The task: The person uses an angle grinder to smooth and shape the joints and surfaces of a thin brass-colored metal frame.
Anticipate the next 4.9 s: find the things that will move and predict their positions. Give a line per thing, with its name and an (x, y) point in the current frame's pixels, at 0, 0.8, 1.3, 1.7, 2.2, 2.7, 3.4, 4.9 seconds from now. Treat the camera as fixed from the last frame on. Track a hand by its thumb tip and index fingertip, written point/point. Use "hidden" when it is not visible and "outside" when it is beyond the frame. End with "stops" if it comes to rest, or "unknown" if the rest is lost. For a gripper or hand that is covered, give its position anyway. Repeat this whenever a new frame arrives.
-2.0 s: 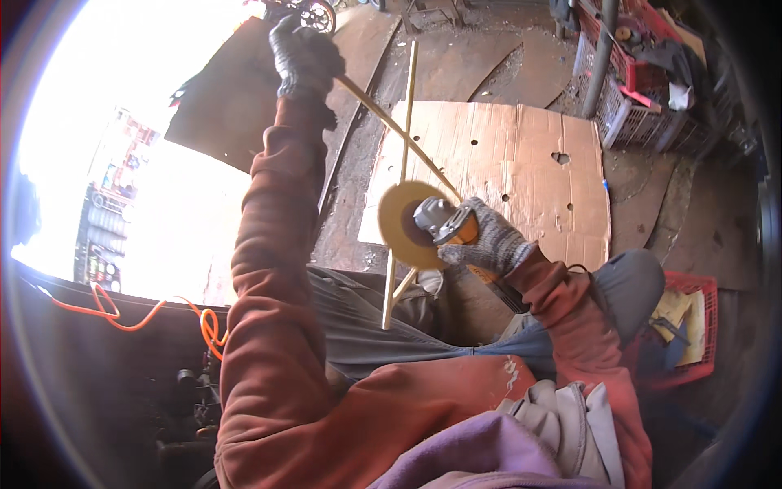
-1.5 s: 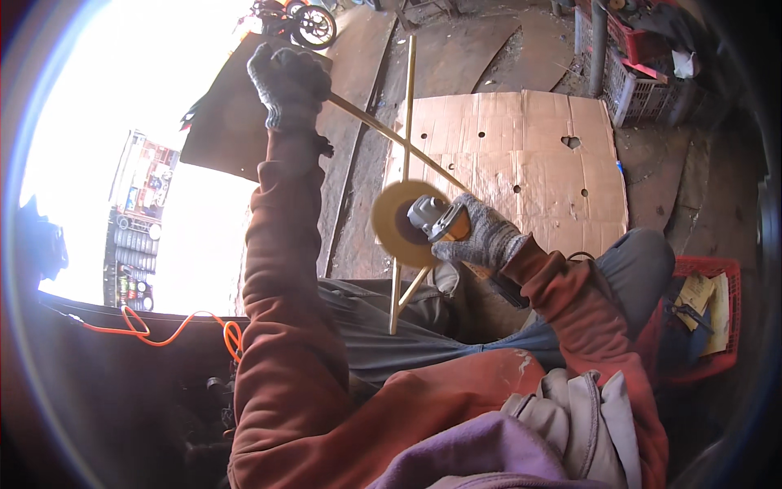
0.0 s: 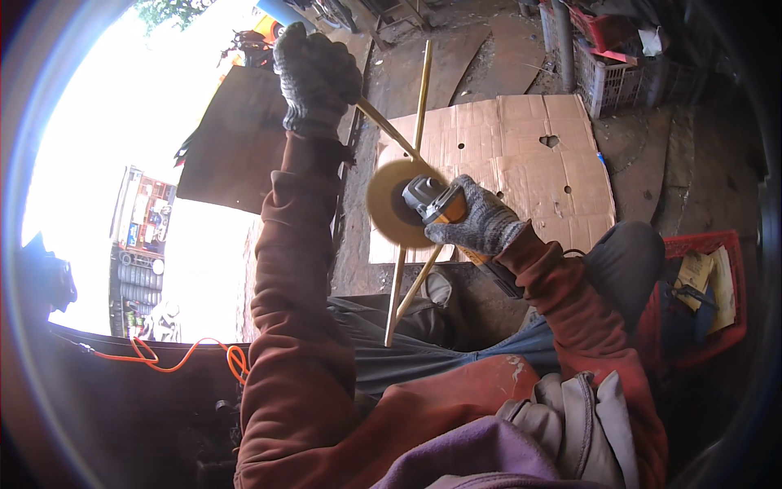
brass-colored metal rod frame: (415, 155) (396, 160) (380, 158) (386, 155) (400, 139) (403, 141) (399, 146) (385, 140)
yellow angle grinder: (446, 210) (451, 219) (455, 215) (455, 220) (449, 219) (439, 223) (446, 210) (408, 238)
left hand: (297, 22)/(309, 60) (257, 59)/(274, 85) (250, 76)/(273, 80) (269, 61)/(291, 69) (284, 31)/(301, 43) (271, 28)/(291, 41) (259, 29)/(281, 44) (243, 101)/(262, 106)
right hand: (433, 236)/(448, 198) (435, 237)/(446, 211) (438, 221)/(451, 201) (441, 230)/(453, 207) (435, 232)/(446, 208) (422, 239)/(433, 213) (421, 218)/(437, 195) (408, 208)/(403, 203)

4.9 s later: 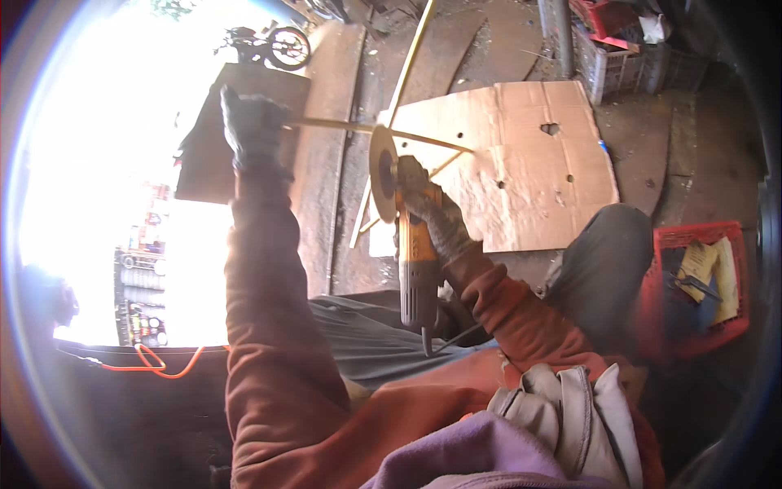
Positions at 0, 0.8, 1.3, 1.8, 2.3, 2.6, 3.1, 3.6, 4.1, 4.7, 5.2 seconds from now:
brass-colored metal rod frame: (389, 127) (399, 151) (398, 152) (398, 151) (407, 151) (411, 150) (407, 150) (411, 148) (416, 144) (418, 142) (423, 137)
left hand: (243, 90)/(262, 94) (270, 158)/(269, 172) (270, 158)/(269, 175) (270, 155)/(266, 172) (277, 152)/(273, 173) (288, 144)/(285, 167) (282, 137)/(278, 171) (262, 134)/(276, 154) (304, 123)/(296, 152) (278, 122)/(287, 144) (253, 118)/(280, 135)
right hand: (414, 195)/(409, 190) (385, 228)/(391, 211) (382, 226)/(390, 210) (387, 220)/(394, 208) (386, 222)/(396, 206) (392, 208)/(402, 198) (386, 219)/(396, 209) (393, 211)/(398, 201) (391, 214)/(397, 203) (401, 208)/(400, 197) (405, 202)/(404, 191)

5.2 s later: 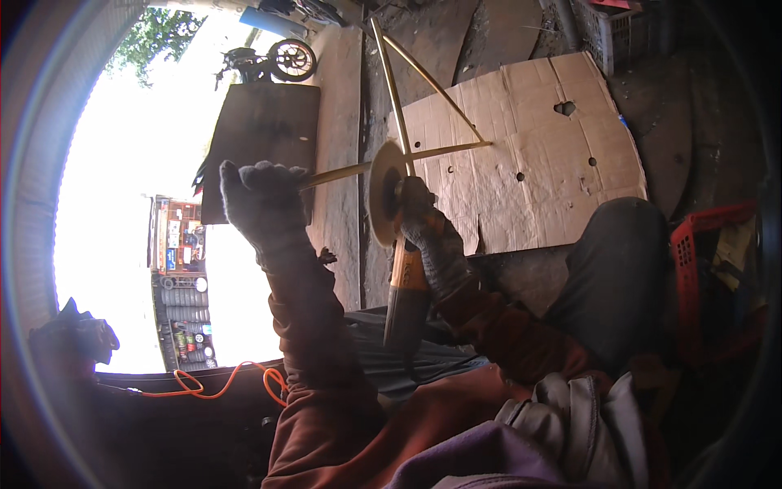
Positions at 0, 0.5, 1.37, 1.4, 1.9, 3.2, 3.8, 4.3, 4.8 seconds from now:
brass-colored metal rod frame: (409, 156) (414, 160) (423, 154) (427, 152) (421, 155) (368, 178) (365, 175) (372, 161) (375, 155)
yellow angle grinder: (411, 240) (410, 241) (419, 237) (422, 235) (418, 238) (441, 236) (434, 214) (446, 202) (444, 190)
left hand: (231, 176)/(261, 187) (236, 182)/(252, 202) (238, 172)/(252, 194) (236, 173)/(250, 195) (233, 175)/(247, 197) (220, 115)/(231, 131) (235, 121)/(240, 122) (220, 73)/(237, 71) (238, 64)/(255, 73)
right hand: (406, 224)/(405, 210) (407, 221)/(402, 223) (411, 218)/(408, 219) (411, 217)/(407, 220) (411, 217)/(407, 218) (436, 261)/(449, 215) (437, 235)/(438, 193) (451, 221)/(452, 175) (449, 208)/(447, 165)

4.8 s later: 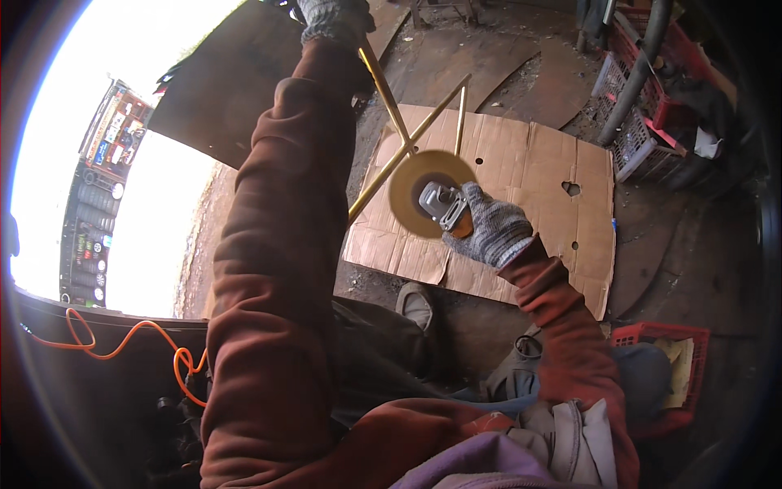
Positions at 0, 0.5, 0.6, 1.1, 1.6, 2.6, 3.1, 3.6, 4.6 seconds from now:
brass-colored metal rod frame: (408, 144) (411, 145) (412, 145) (413, 144) (412, 148) (352, 203) (406, 170) (419, 143) (431, 280)
yellow angle grinder: (452, 214) (447, 213) (446, 214) (446, 214) (457, 224) (571, 294) (635, 301) (666, 318) (671, 321)
left hand: outside outside outside outside outside (234, 19)/(263, 42) (409, 124)/(379, 117) (416, 123)/(395, 94) (436, 287)/(425, 280)
right hand: (450, 234)/(467, 191) (450, 234)/(461, 187) (450, 237)/(461, 190) (450, 239)/(462, 194) (455, 248)/(470, 197) (568, 279)/(577, 264) (675, 273)/(647, 260) (707, 299)/(683, 275) (712, 309)/(689, 286)

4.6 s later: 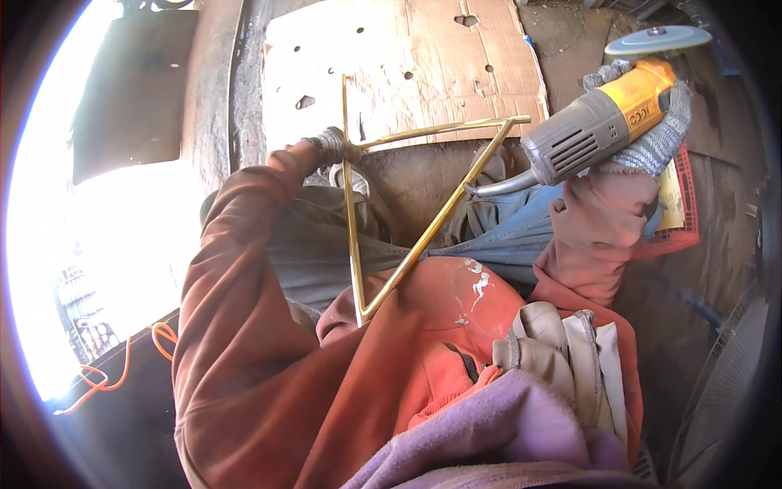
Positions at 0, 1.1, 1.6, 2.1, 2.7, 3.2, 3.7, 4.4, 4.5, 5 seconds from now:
brass-colored metal rod frame: (352, 152) (347, 143) (342, 139) (277, 66) (259, 51) (272, 53) (276, 55) (287, 43) (286, 35) (231, 43)
yellow angle grinder: (623, 108) (613, 101) (612, 100) (559, 107) (327, 127) (293, 129) (295, 125) (301, 120) (301, 120) (416, 126)
left hand: (359, 156)/(348, 154) (399, 274)/(410, 248) (407, 255)/(409, 243) (126, 63)/(152, 23) (107, 57)/(117, 47) (93, 86)/(119, 61) (124, 77)/(111, 73) (141, 68)/(130, 74) (149, 56)/(139, 61) (124, 14)/(144, 12)
right hand: (671, 89)/(630, 66) (660, 75)/(613, 55) (662, 81)/(615, 59) (610, 60)/(554, 46) (315, 115)/(319, 104) (278, 136)/(292, 118) (279, 130)/(294, 117) (281, 126)/(294, 112) (283, 126)/(296, 111) (425, 128)/(427, 100)

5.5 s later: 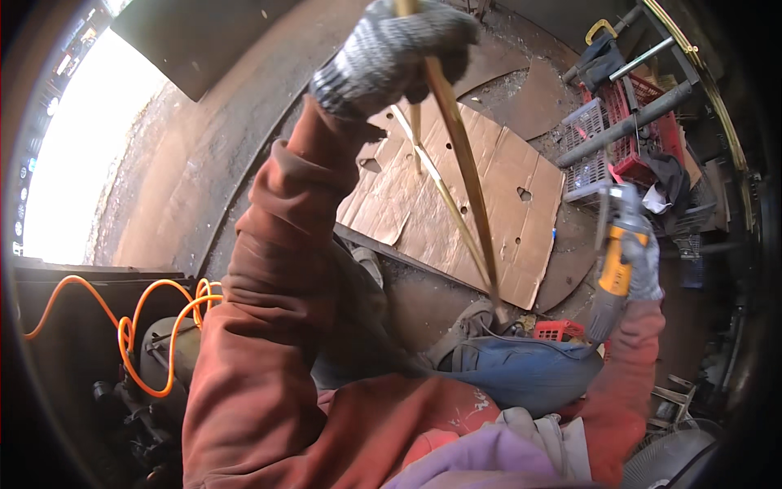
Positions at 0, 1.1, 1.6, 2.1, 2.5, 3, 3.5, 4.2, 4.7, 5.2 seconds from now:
brass-colored metal rod frame: (419, 148) (498, 233) (489, 234) (434, 171) (443, 131) (467, 126) (452, 126) (450, 127) (466, 128) (477, 195)
yellow angle grinder: (620, 251) (483, 204) (482, 199) (483, 208) (452, 210) (454, 196) (455, 193) (451, 208) (459, 206) (483, 211)
left hand: (482, 28)/(461, 66) (584, 156)/(561, 154) (577, 160)/(560, 155) (483, 86)/(496, 93) (391, 13)/(392, 12) (430, 16)/(425, 17) (377, 6)/(377, 7) outside (425, 1)/(430, 6) (585, 104)/(574, 102)
right hand: (624, 244)/(625, 222) (517, 259)/(522, 210) (493, 243)/(492, 200) (468, 236)/(480, 199) (443, 237)/(456, 196) (447, 220)/(460, 186) (443, 212)/(445, 185) (440, 227)/(444, 203) (447, 228)/(454, 201) (470, 236)/(488, 199)

